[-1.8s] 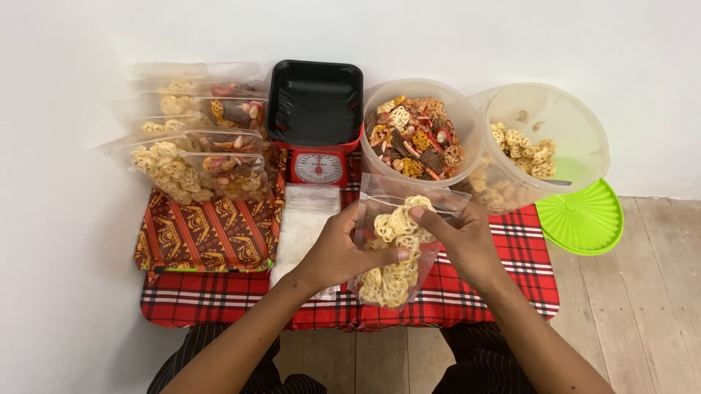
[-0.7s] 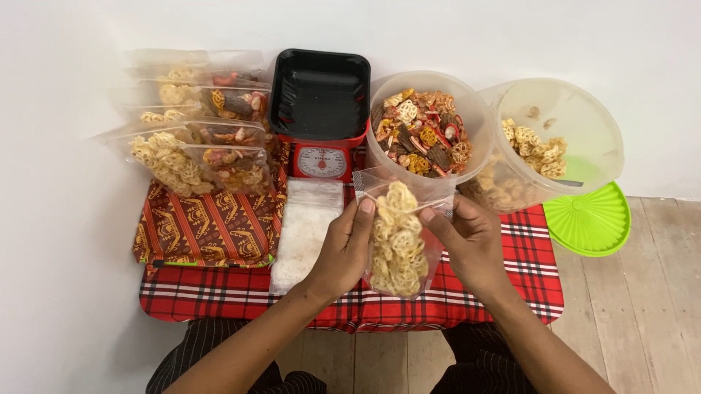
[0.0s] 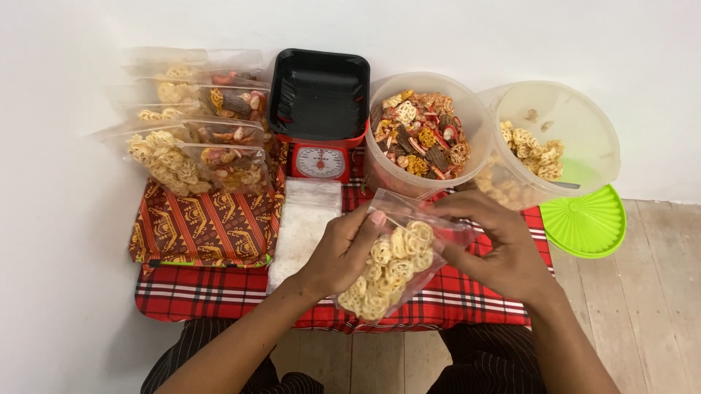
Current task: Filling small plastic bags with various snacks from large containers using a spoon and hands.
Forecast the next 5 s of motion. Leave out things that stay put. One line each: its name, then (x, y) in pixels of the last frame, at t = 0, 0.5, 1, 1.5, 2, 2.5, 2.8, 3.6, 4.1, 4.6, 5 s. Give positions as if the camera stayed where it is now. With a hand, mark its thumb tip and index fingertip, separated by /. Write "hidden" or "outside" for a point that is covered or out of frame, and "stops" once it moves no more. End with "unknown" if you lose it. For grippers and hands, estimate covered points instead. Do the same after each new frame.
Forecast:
left hand: (385, 224)/(405, 206) (394, 227)/(415, 214) (388, 226)/(411, 215) (388, 225)/(409, 212) (387, 222)/(409, 213) (382, 221)/(406, 216) (384, 222)/(406, 212) (408, 246)/(413, 209) (395, 246)/(398, 216) (405, 234)/(420, 216) (416, 267)/(419, 237)
right hand: (434, 246)/(429, 211) (418, 268)/(413, 251) (415, 278)/(409, 249) (423, 278)/(411, 239) (423, 268)/(415, 259) (428, 268)/(426, 236) (418, 263)/(415, 253) (419, 243)/(419, 230) (422, 248)/(421, 233) (413, 243)/(412, 239) (419, 240)/(414, 238)

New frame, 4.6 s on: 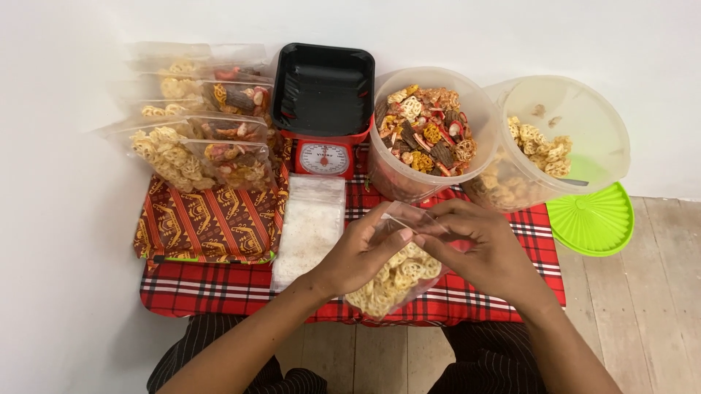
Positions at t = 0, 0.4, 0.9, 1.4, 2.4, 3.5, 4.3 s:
clear zip bag of pale wheel snacks: (400, 265) (405, 268) (406, 274) (400, 259) (399, 259) (425, 232) (384, 222)
left hand: (410, 232)/(425, 213) (421, 265)/(424, 234) (428, 258)/(439, 242) (404, 229)/(412, 222) (395, 216)/(399, 213) (418, 304)/(433, 242) (397, 298)/(391, 248)
right hand: (418, 240)/(416, 237) (424, 237)/(419, 236) (433, 247)/(420, 248) (426, 229)/(433, 187) (408, 212)/(409, 204) (483, 177)/(464, 187) (380, 260)/(382, 219)

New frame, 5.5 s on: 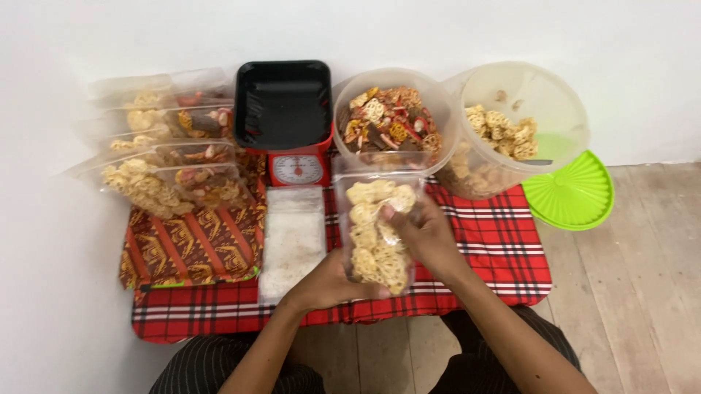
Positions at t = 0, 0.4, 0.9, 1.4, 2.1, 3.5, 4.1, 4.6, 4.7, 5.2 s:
clear zip bag of pale wheel snacks: (379, 230) (379, 199) (363, 184) (359, 175) (365, 175) (289, 18) (270, 35) stops
left hand: (390, 294)/(398, 254) (380, 274)/(390, 227) (370, 253)/(378, 222) (366, 226)/(362, 182) (368, 247)/(371, 201) (273, 48)/(265, 22) (266, 64)/(223, 17) (273, 63)/(223, 15) (276, 63)/(227, 19) (283, 55)/(249, 34)
right hand: (376, 205)/(381, 194) (370, 221)/(372, 183) (361, 241)/(359, 186) (361, 238)/(361, 189) (366, 241)/(364, 191) (290, 59)/(317, 48) (302, 57)/(320, 21) (310, 65)/(326, 30) (313, 62)/(326, 35) (319, 73)/(326, 50)

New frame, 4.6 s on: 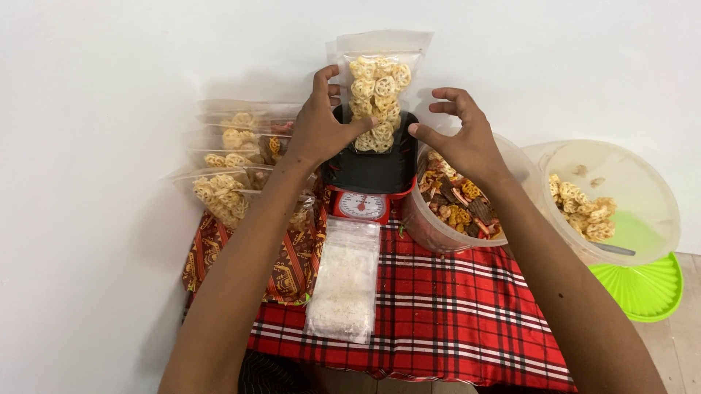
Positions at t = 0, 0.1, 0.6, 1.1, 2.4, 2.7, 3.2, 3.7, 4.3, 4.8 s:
clear zip bag of pale wheel snacks: (378, 94) (377, 94) (379, 94) (368, 75) (235, 209) (239, 205) (236, 203) (238, 203) (227, 210) (222, 219)
empty clear zip bag: hidden hidden hidden hidden hidden hidden hidden (346, 271) (349, 294) (361, 294)
left hand: (375, 119)/(338, 69) (379, 120)/(341, 73) (387, 114)/(355, 86) (373, 100)/(341, 67) (224, 232)/(200, 217) (218, 229)/(194, 213) (222, 222)/(206, 227) (220, 223)/(214, 227) (224, 230)/(209, 239) (257, 256)/(238, 251)
right hand: (413, 128)/(432, 97) (416, 126)/(430, 101) (419, 137)/(427, 114) (506, 269)/(507, 232) (229, 238)/(238, 200) (236, 234)/(247, 218) (233, 235)/(243, 225) (341, 343)/(349, 298) (362, 345)/(352, 338) (379, 344)/(385, 344)

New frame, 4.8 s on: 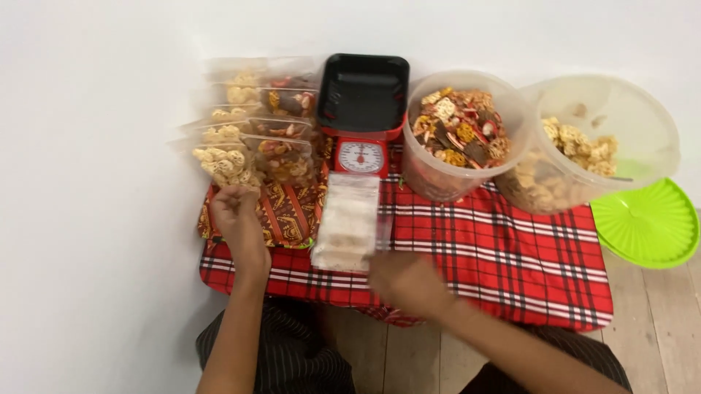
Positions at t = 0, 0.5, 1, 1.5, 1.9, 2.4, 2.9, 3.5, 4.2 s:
empty clear zip bag: (356, 232) (411, 229) (419, 235) (407, 221) (402, 212) (391, 210) (379, 219) (373, 221) (397, 209)
left hand: (256, 191)/(239, 187) (374, 262)/(381, 252) (404, 249)/(389, 261) (417, 238)/(422, 253) (417, 240)/(415, 250) (410, 258)/(406, 263) (412, 259)/(406, 266) (412, 256)/(407, 264) (424, 263)/(408, 269)
right hand: (373, 276)/(380, 277) (468, 227)/(457, 219) (451, 246)/(438, 219) (411, 269)/(409, 233) (422, 255)/(411, 228) (415, 264)/(409, 229) (413, 251)/(405, 263) (413, 248)/(415, 250) (426, 224)/(415, 220)

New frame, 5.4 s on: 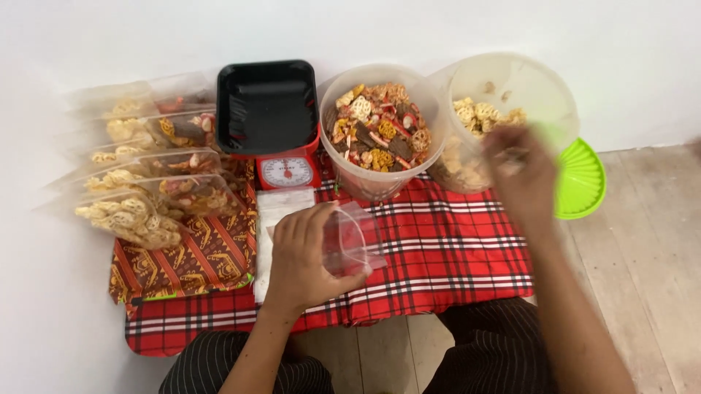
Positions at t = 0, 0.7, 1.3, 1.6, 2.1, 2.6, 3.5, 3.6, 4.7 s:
empty clear zip bag: (346, 241) (333, 217) (322, 212) (314, 215) (314, 213) stops
metal spoon: hidden (520, 108) (401, 96) (400, 98) (383, 152) (434, 87) (409, 93) (418, 90) (403, 125)
white lattice cracker: (360, 107) (360, 107) (360, 107) (357, 109) (335, 180) hidden hidden hidden hidden
left hand: (367, 275)/(334, 208) (361, 245)/(309, 184) (351, 244)/(298, 185) (345, 246)/(291, 187) (348, 241)/(287, 182) stops
right hand: (486, 145)/(491, 135) (538, 87)/(540, 90) (427, 84)/(427, 78) (422, 86)/(427, 81) (406, 136)/(411, 125) (445, 78)/(450, 74) (436, 81)/(441, 74) (442, 78)/(447, 72) (413, 109)/(415, 106)

